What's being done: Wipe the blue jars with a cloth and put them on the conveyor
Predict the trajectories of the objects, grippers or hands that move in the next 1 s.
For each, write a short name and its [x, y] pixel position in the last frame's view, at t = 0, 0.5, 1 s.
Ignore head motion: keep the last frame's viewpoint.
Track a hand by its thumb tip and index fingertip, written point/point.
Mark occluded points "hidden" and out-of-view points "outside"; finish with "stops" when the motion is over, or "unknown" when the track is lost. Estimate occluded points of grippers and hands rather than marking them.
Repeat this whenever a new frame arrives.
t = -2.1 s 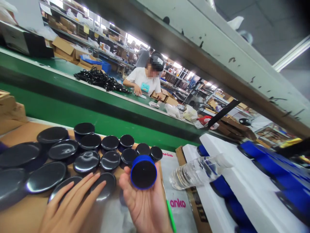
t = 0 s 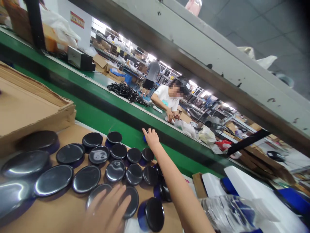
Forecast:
blue jar with black lid: [147, 156] [146, 156] [149, 215]
left hand: [116, 211]/[129, 196] [132, 208]/[136, 184] [121, 214]/[127, 182]
right hand: [142, 135]/[144, 130] [139, 159]/[143, 148] [156, 188]/[138, 179]

